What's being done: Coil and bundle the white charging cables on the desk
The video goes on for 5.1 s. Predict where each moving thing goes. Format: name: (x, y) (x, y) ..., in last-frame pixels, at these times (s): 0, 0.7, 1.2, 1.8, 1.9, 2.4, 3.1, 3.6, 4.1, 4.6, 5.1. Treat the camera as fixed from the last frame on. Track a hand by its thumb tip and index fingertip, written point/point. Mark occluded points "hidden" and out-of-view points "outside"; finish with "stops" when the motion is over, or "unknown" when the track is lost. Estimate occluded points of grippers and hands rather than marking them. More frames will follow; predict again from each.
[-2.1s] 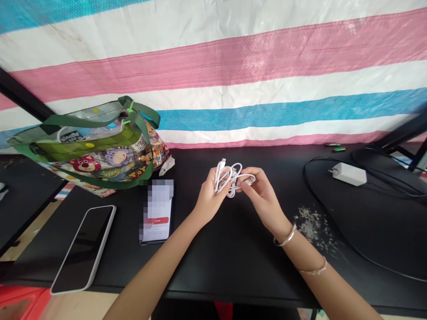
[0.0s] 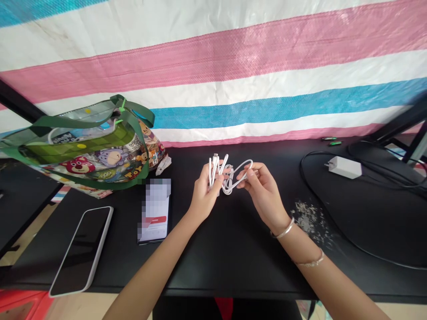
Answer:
white charging cable: (230, 175) (230, 177) (228, 178) (232, 175) (233, 173) (231, 180) (240, 173) (238, 183) (246, 199) (252, 191) (252, 191)
left hand: (225, 175)/(223, 164) (230, 178)/(230, 178) (219, 168)/(219, 172) (209, 162)/(208, 165) (205, 161)/(206, 165) (222, 169)/(217, 171) (210, 168)/(210, 171) (174, 156)/(179, 163) (195, 161)/(199, 167) (254, 214)/(252, 205) (235, 203)/(237, 204)
right hand: (248, 168)/(244, 171) (240, 175)/(235, 177) (243, 169)/(241, 175) (258, 161)/(259, 171) (260, 160)/(260, 170) (245, 169)/(244, 175) (283, 153)/(276, 162) (319, 145)/(314, 159) (313, 144)/(305, 157) (282, 153)/(277, 162) (293, 150)/(286, 160)

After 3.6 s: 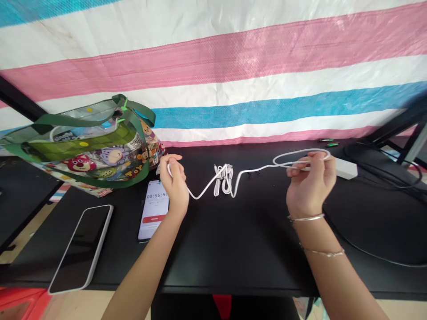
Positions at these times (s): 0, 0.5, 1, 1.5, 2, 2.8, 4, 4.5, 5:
white charging cable: (238, 181) (245, 197) (251, 190) (251, 190) (251, 189) (245, 186) (242, 185) (250, 185) (240, 182)
left hand: (175, 154)/(180, 162) (195, 159)/(200, 166) (253, 212)/(251, 203) (235, 201)/(237, 203) (255, 226)/(240, 214) (252, 208)/(252, 207) (234, 188)/(234, 183) (240, 202)/(248, 198) (237, 194)/(238, 175)
right hand: (317, 145)/(311, 159) (311, 144)/(303, 157) (280, 152)/(276, 161) (291, 150)/(284, 160) (284, 151)/(279, 162) (259, 160)/(256, 167) (260, 163)/(254, 180) (276, 158)/(264, 172) (263, 163)/(256, 178)

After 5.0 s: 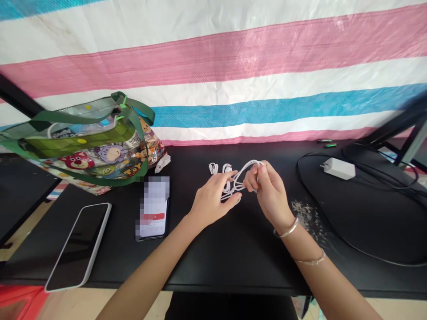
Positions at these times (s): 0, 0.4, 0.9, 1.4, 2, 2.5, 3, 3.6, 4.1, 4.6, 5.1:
white charging cable: (239, 181) (238, 180) (241, 184) (238, 184) (229, 190) (230, 192) (241, 186) (250, 183) (238, 186) (252, 181) (236, 183)
left hand: (236, 193)/(236, 174) (233, 188)/(239, 184) (233, 190)/(242, 180) (225, 179)/(228, 176) (228, 181)/(232, 180) (228, 180)/(233, 178) (230, 191)/(239, 190) (225, 190)/(240, 187) (240, 204)/(241, 191) (224, 188)/(233, 194) (228, 179)/(230, 178)
right hand: (261, 162)/(254, 177) (258, 166)/(252, 180) (260, 166)/(248, 172) (249, 166)/(242, 174) (234, 176)/(234, 187) (228, 185)/(229, 188) (249, 169)/(249, 176) (267, 158)/(267, 170) (243, 173)/(243, 184) (261, 162)/(259, 170) (237, 173)/(238, 179)

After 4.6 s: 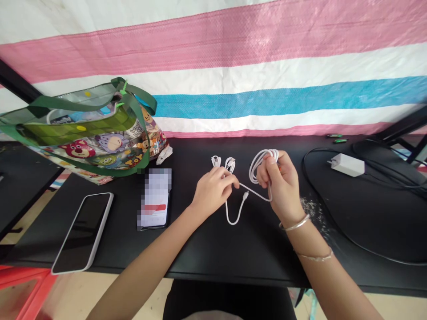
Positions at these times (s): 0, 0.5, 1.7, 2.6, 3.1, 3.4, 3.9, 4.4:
white charging cable: (256, 174) (240, 176) (251, 173) (249, 168) (246, 166) (245, 167) (244, 167) (242, 171)
left hand: (226, 181)/(235, 188) (231, 171)/(234, 170) (236, 182)/(233, 194) (235, 179)/(236, 177) (234, 179)/(241, 168) (234, 178)/(242, 164) (233, 180)/(240, 166) (232, 182)/(242, 166)
right hand: (268, 154)/(265, 162) (242, 165)/(242, 172) (261, 157)/(256, 165) (264, 156)/(257, 162) (258, 160)/(250, 166) (259, 162)/(249, 168) (258, 162)/(247, 168) (252, 164)/(243, 171)

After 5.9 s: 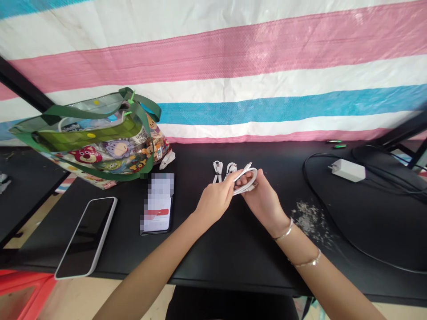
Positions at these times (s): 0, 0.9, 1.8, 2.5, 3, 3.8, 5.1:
white charging cable: (244, 180) (251, 187) (249, 187) (251, 187) (247, 185) (236, 174) (248, 185)
black twist tie: hidden hidden hidden hidden hidden (259, 166) (245, 185)
left hand: (229, 184)/(240, 171) (236, 193)/(247, 177) (241, 192)/(247, 178) (243, 190)/(249, 193) (234, 181)/(237, 183) (224, 167)/(224, 173) (237, 175)/(237, 183)
right hand: (257, 160)/(249, 177) (261, 161)/(253, 175) (255, 166)/(252, 174) (264, 165)/(260, 174) (261, 168)/(256, 176) (259, 168)/(253, 163) (237, 173)/(244, 178)

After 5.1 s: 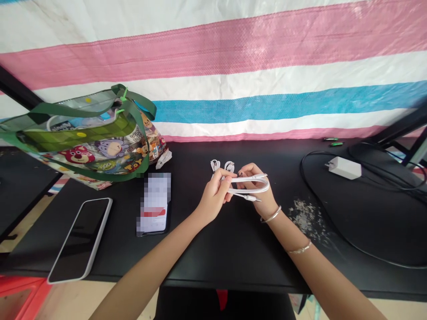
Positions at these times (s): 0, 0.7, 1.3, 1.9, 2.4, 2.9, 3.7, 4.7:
white charging cable: (246, 185) (235, 176) (236, 176) (232, 171) (232, 172) (230, 173) (229, 173) (226, 176)
black twist tie: (242, 184) (227, 178) (228, 178) (229, 174) (233, 178) (232, 178) (231, 178) (227, 185)
left hand: (234, 175)/(234, 182) (223, 166)/(226, 173) (224, 169)/(227, 172) (225, 172)/(230, 174) (225, 177)/(230, 180) (225, 176)/(226, 178) (227, 175)/(227, 180) (226, 168)/(233, 161)
right hand: (234, 172)/(241, 178) (225, 183)/(231, 179) (224, 190)/(232, 182) (230, 181)/(228, 185) (230, 179)/(233, 188) (226, 180)/(235, 182) (227, 178)/(235, 180) (225, 186)/(229, 188)

